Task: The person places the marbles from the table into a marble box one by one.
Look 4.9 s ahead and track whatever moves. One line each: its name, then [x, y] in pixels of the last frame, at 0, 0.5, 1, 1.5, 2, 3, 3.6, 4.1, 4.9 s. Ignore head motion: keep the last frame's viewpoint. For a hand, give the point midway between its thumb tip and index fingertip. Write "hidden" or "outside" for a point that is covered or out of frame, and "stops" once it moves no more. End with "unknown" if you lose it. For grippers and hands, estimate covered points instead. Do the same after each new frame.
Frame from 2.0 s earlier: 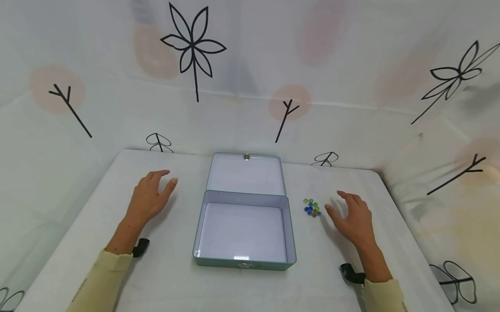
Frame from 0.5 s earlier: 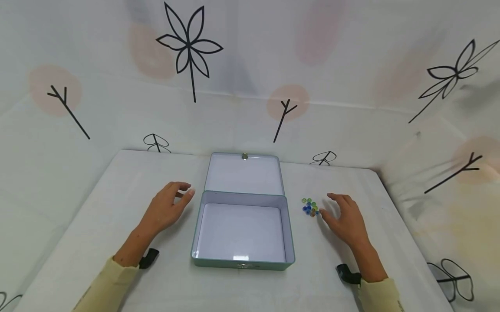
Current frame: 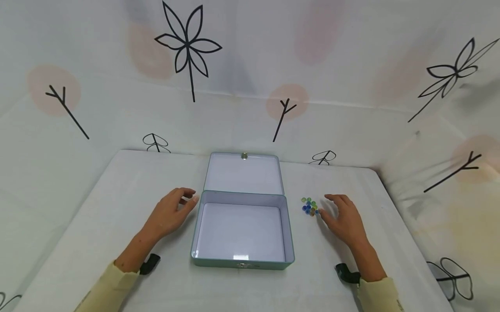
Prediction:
blue glass marble: [317, 212] [317, 212] [317, 212] [317, 212] [317, 212] [317, 212] [318, 211] [315, 210] [305, 213]
left hand: [202, 196] [206, 200] stops
right hand: [331, 205] [329, 208] [327, 209] [327, 212] [326, 214] [326, 216] [326, 213] [323, 212] [313, 214]

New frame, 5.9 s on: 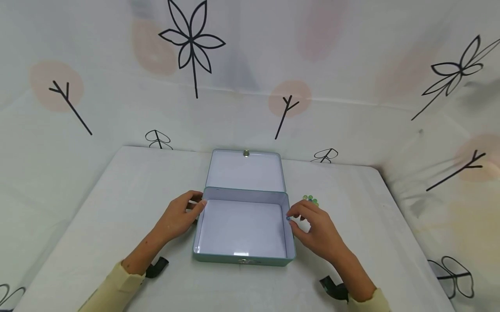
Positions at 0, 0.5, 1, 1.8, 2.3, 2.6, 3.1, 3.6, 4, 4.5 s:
blue glass marble: [289, 218] [266, 233] [266, 233] [266, 233] [266, 233] [266, 233] [266, 233] hidden hidden hidden
right hand: [297, 221] [300, 218] [310, 211] [320, 208] [322, 212] [322, 213] [323, 215] [323, 216] [321, 215] [317, 213]

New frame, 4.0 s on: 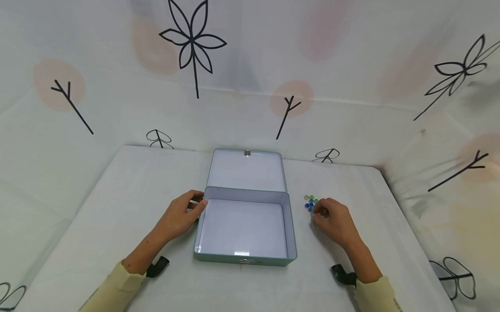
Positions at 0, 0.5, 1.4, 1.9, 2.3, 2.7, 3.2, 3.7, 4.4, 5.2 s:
amber glass marble: [313, 212] [311, 211] [296, 217] [234, 225] stops
right hand: [323, 216] [318, 213] [306, 220] [300, 223] [306, 218] [313, 212] [319, 211] stops

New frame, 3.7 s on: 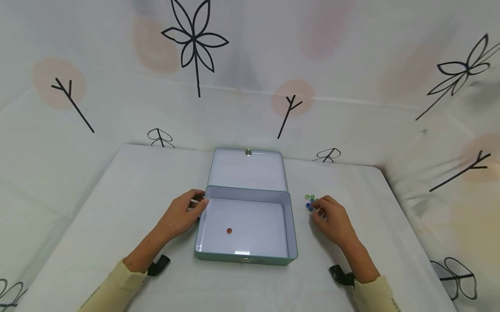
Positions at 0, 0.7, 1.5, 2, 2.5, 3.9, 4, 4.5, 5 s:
blue glass marble: [311, 209] [311, 210] [311, 209] [308, 211] [303, 212] [262, 232] stops
right hand: [321, 211] [320, 216] [318, 214] [315, 212] [311, 215] [302, 219] [304, 218] [313, 212] [319, 208]

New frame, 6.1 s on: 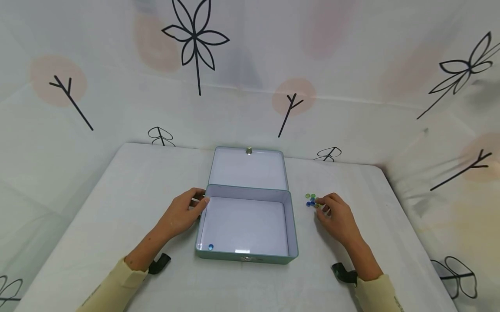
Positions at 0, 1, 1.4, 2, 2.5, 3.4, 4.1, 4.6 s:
clear glass marble: [316, 206] [316, 208] [315, 206] [309, 208] [304, 209] [219, 246] stops
right hand: [325, 208] [326, 212] [323, 210] [317, 209] [313, 211] [303, 216] [313, 209] [320, 204]

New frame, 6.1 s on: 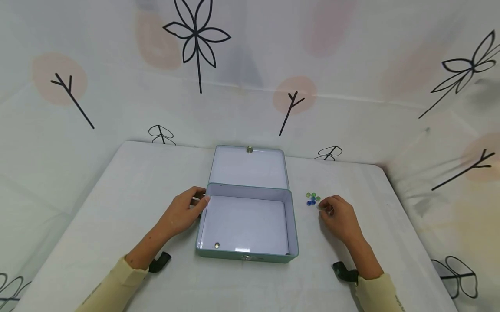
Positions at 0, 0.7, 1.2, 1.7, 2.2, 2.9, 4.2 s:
yellow-green glass marble: [320, 206] [317, 206] [312, 205] [307, 207] [300, 210] [294, 214] [257, 232]
right hand: [329, 210] [324, 207] [319, 207] [314, 209] [307, 213] [301, 217] [317, 205]

